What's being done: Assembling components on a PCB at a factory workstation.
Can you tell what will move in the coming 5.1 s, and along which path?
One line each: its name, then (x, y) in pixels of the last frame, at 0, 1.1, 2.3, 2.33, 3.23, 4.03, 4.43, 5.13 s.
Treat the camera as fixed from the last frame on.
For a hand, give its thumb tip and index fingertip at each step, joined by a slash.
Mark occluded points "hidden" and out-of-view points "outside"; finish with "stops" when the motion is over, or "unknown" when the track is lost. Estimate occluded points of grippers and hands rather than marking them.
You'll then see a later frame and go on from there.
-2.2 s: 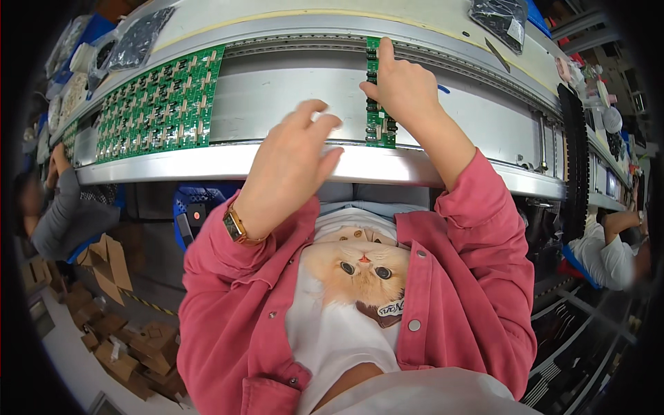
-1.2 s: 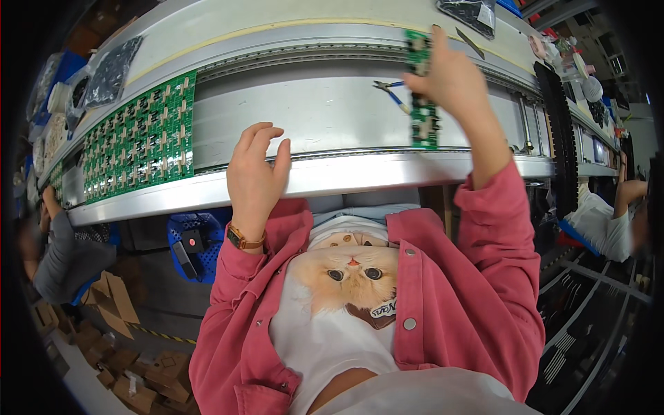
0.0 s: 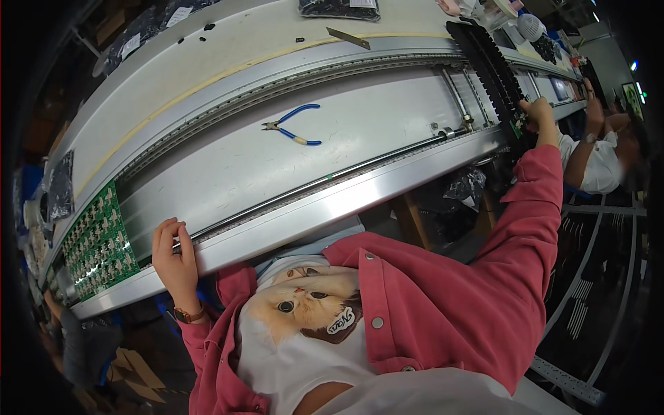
clear plastic bag of black components: (339, 7) outside outside outside (236, 134) (270, 122) (261, 124) (259, 118)
flat metal cutter blade: (349, 38) (340, 31) (408, 87) (416, 88) (268, 70) (293, 79) (332, 53) (373, 32)
left hand: (184, 231)/(183, 227) outside outside outside (201, 115)/(196, 115) (240, 105)/(232, 106) (254, 86)/(247, 85) (250, 88)/(240, 84)
right hand: (521, 106)/(532, 116) (350, 38)/(350, 35) (419, 98)/(407, 93) (424, 99)/(411, 93) (281, 80)/(286, 80) (301, 86)/(303, 79) (285, 98)/(286, 99) (386, 36)/(386, 35)

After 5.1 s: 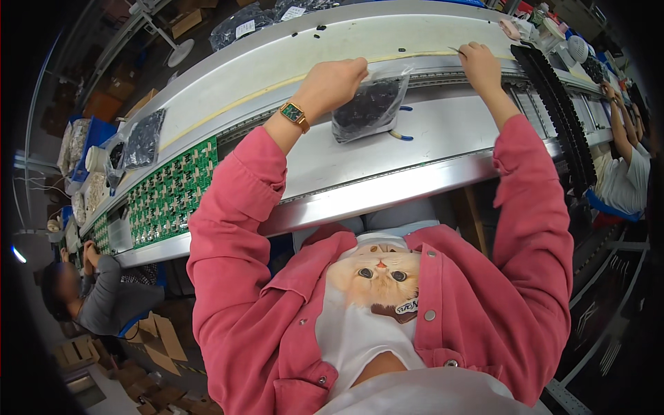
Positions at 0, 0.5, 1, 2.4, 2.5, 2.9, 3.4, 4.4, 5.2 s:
clear plastic bag of black components: (368, 106) (367, 108) (354, 111) (367, 94) (375, 85) (357, 57) (345, 52) (318, 25) (325, 21)
left hand: (365, 79)/(356, 75) (370, 77)/(358, 75) (364, 68)/(352, 71) (324, 42)/(328, 43) (315, 39)/(328, 35) (307, 53)/(320, 44) (304, 52)/(316, 47) (275, 51)/(282, 58) (322, 47)/(286, 35)
right hand: (466, 56)/(465, 54) (435, 38)/(433, 31) (366, 97)/(371, 80) (399, 79)/(407, 83) (389, 42)/(399, 48) (342, 21)/(351, 22) (366, 67)/(367, 39) outside (353, 3)/(367, 9)

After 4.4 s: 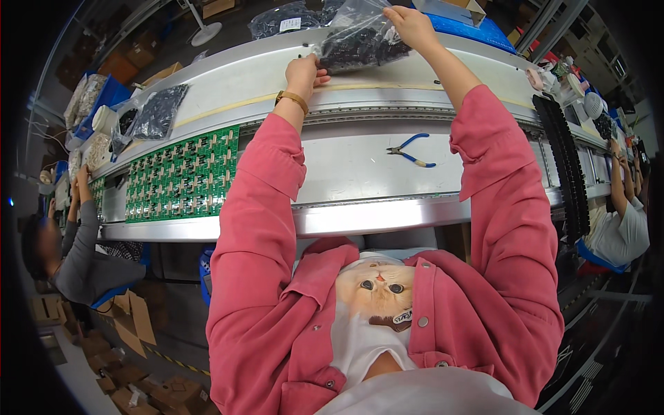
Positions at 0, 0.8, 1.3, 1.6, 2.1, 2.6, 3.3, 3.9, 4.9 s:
clear plastic bag of black components: (362, 39) (371, 36) (370, 38) (371, 37) (372, 38) (344, 43) (353, 39) (355, 40) (370, 42)
left hand: (313, 54)/(318, 62) (359, 61)/(328, 41) (358, 61)/(328, 42) (355, 61)/(328, 40) (356, 65)/(334, 40) (345, 78)/(302, 57) (357, 70)/(316, 42) (370, 79)/(321, 52) (362, 73)/(320, 46)
right hand: (384, 11)/(385, 15) (402, 26)/(413, 35) (406, 31)/(416, 42) (404, 25)/(409, 36) (405, 49)/(409, 44) (349, 33)/(358, 31) (369, 10)/(369, 15) (374, 18)/(369, 17) (376, 42)/(386, 38)

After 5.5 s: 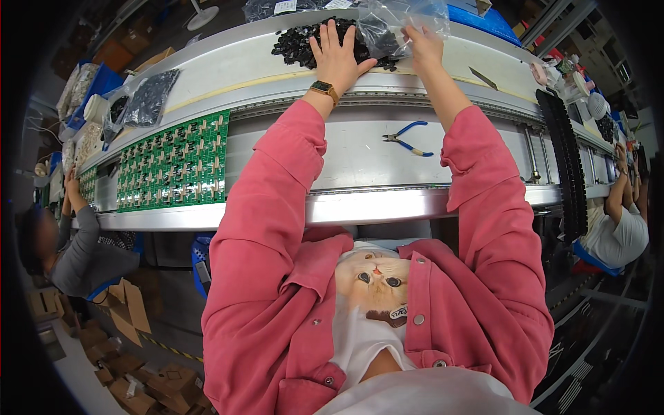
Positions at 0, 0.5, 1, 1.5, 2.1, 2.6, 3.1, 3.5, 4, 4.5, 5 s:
clear plastic bag of black components: (399, 27) (421, 26) (439, 28) (440, 51) hidden hidden hidden hidden hidden hidden hidden
narrow green circuit board with beige connectors: (217, 158) (217, 158) (217, 158) (217, 158) (217, 158) (217, 158) (218, 155) (234, 152) (376, 142) (375, 141) (370, 142)
left hand: (375, 59)/(351, 24) (377, 60)/(358, 25) (396, 22)/(382, 10) (401, 5)/(403, 9) (237, 89)/(234, 71) (242, 192)/(242, 188) (233, 205)/(228, 195) (217, 216)/(207, 198) (219, 205)/(216, 191) (242, 178)/(240, 162) (333, 83)/(331, 75)
right hand: (406, 27)/(413, 24) (429, 13)/(433, 10) (455, 26)/(451, 18) (484, 69)/(478, 58) outside (294, 155)/(290, 153) (227, 157)/(232, 164) (247, 147)/(254, 153) (386, 143)/(389, 152) (383, 142)/(384, 154) (394, 75)/(400, 73)

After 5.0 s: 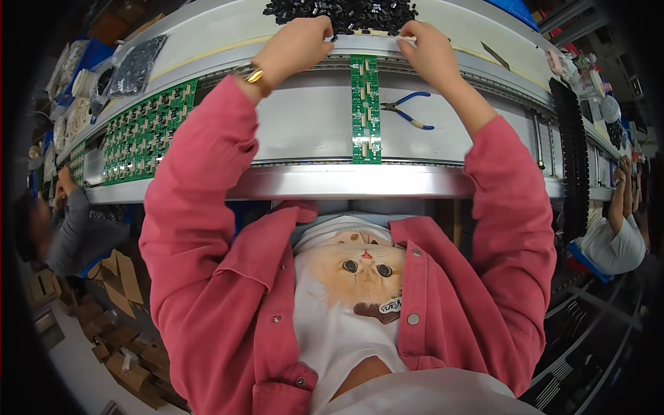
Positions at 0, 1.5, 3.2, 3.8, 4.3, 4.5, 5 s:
small black capacitor: hidden (394, 99) (369, 143) (362, 144) (362, 143) (363, 144) (358, 147)
left hand: (328, 46)/(326, 37) (340, 157)/(347, 141) (336, 153)/(340, 141) (335, 153)/(339, 136) (336, 158)/(342, 140) (334, 156)/(340, 141) (339, 155)/(346, 142)
right hand: (396, 40)/(403, 39) (408, 105)/(401, 93) (384, 148)/(378, 140) (382, 151)/(374, 142) (384, 147)/(378, 125) (382, 149)/(374, 129) (391, 136)/(383, 123)

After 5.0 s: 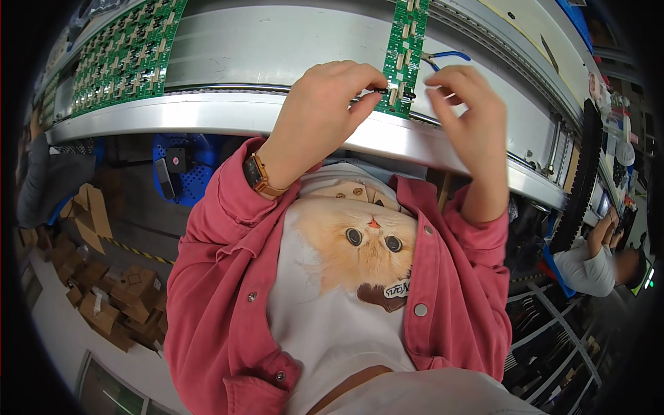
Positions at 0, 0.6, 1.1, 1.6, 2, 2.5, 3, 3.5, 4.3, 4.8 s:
small black capacitor: (379, 90) (380, 88) (380, 92) (370, 94) (352, 91) (326, 87) (296, 85) (296, 85) (296, 85) hidden
small black capacitor: hidden hidden hidden outside (388, 3) (321, 12) (312, 47) (321, 72) (324, 76) (324, 76)
left hand: (367, 96)/(381, 83) (376, 96)/(391, 88) (377, 97)/(383, 91) (365, 95)/(371, 91) (307, 94)/(320, 86) (255, 98)/(266, 82) outside outside outside (242, 62)/(269, 37)
right hand: (436, 93)/(432, 75) (464, 2)/outside outside (457, 13)/(452, 7) (392, 10)/(390, 4) (343, 22)/(332, 10) (342, 57)/(323, 39) (353, 79)/(339, 69) (361, 49)/(351, 40) outside

